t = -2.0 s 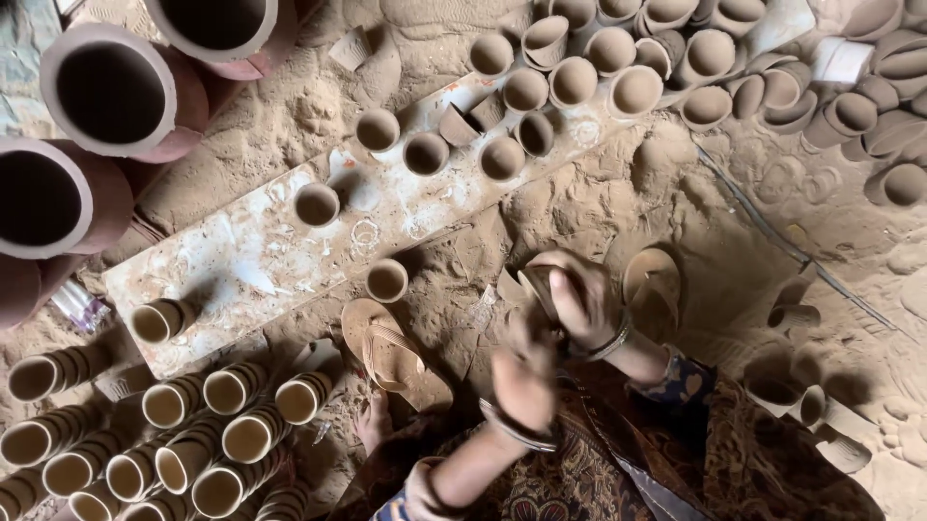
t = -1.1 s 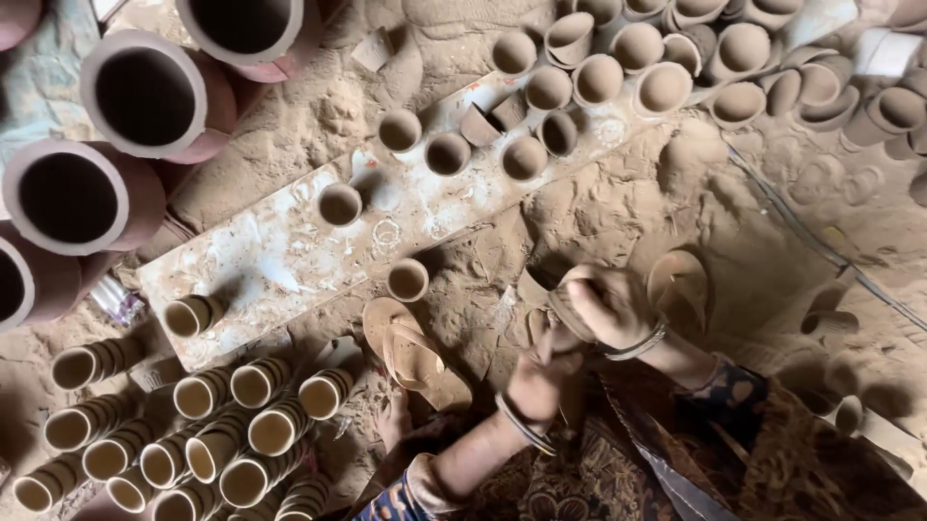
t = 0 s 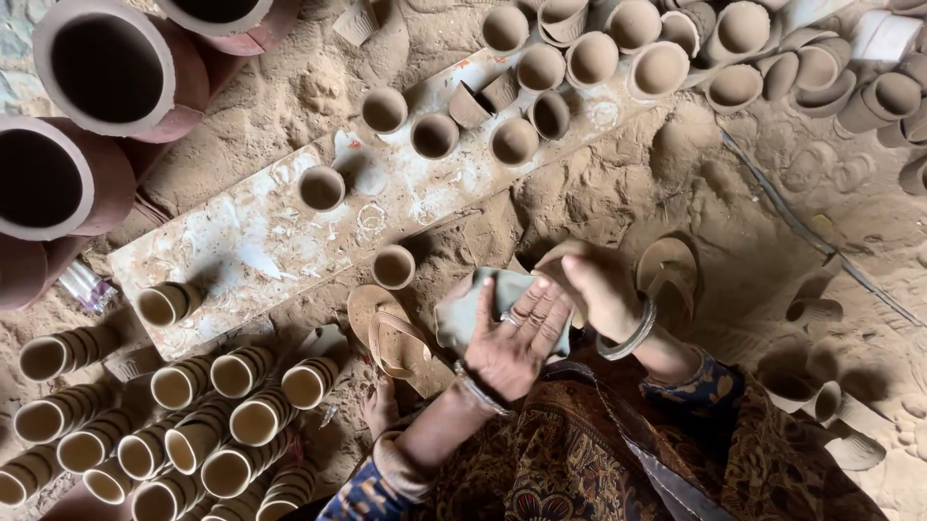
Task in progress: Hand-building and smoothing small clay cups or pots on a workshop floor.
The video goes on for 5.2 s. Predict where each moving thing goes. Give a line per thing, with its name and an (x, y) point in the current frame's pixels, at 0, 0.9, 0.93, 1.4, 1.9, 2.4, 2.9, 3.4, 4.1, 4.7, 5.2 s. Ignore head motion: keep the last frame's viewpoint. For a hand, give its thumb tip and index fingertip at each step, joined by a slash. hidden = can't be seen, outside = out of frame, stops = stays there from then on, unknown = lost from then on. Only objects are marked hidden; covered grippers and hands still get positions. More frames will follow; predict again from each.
small clay cup: (561, 282) (570, 289) (571, 288) (604, 260) (570, 266) (634, 218) (537, 286) (546, 308) (541, 309) (553, 283) (560, 282)
grey-brown piece of sandpaper: (485, 307) (498, 275) (498, 270) (562, 343) (469, 325) (406, 300) (490, 298) (486, 305) (497, 310) stops
left hand: (547, 331)/(570, 303) (543, 284)/(552, 279) (531, 264)/(555, 272) (547, 324)/(560, 278) (433, 310)/(441, 269) (412, 311)/(426, 291) (452, 309)/(471, 250) (444, 311)/(469, 282) (451, 306)/(477, 284) (460, 308)/(491, 282) (461, 309)/(493, 282)
right hand: (575, 255)/(548, 264) (580, 245)/(564, 265) (579, 243)/(562, 265) (628, 234)/(586, 236) (612, 232)/(572, 229) (575, 258)/(572, 242) (531, 321)/(538, 261) (548, 331)/(573, 269) (536, 342)/(551, 322) (581, 303)/(573, 285) (590, 289)/(579, 284)

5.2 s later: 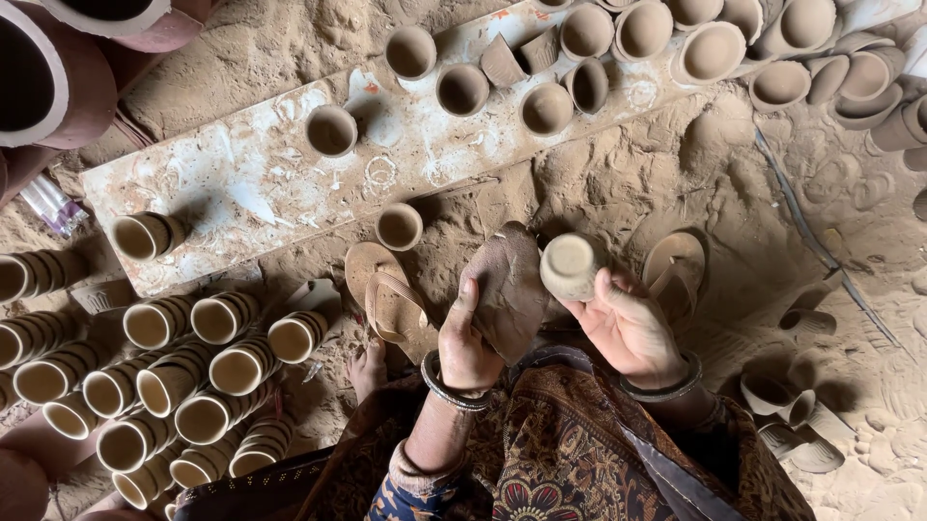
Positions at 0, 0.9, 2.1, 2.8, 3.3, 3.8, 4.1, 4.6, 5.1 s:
small clay cup: (572, 266) hidden hidden (536, 338) (542, 325) (589, 305) (642, 272) (816, 266) outside
grey-brown piece of sandpaper: (508, 289) (527, 286) (516, 297) (516, 295) (501, 283) (506, 290) (483, 363) (478, 413) outside
left hand: (467, 281)/(502, 256) (568, 324)/(544, 256) (563, 294)/(575, 248) (528, 301)/(540, 273) (475, 270)/(525, 245) (521, 289)/(541, 261) (522, 341)/(503, 307) (481, 349)/(480, 339) (389, 314)/(388, 309)
right hand: (602, 278)/(593, 271) (553, 314)/(551, 303) (564, 344)/(565, 337) (552, 349)/(551, 337) (556, 330)/(551, 317) (564, 329)/(613, 269) (622, 305)/(673, 255) (869, 306)/(796, 303) (704, 507)/(577, 509)

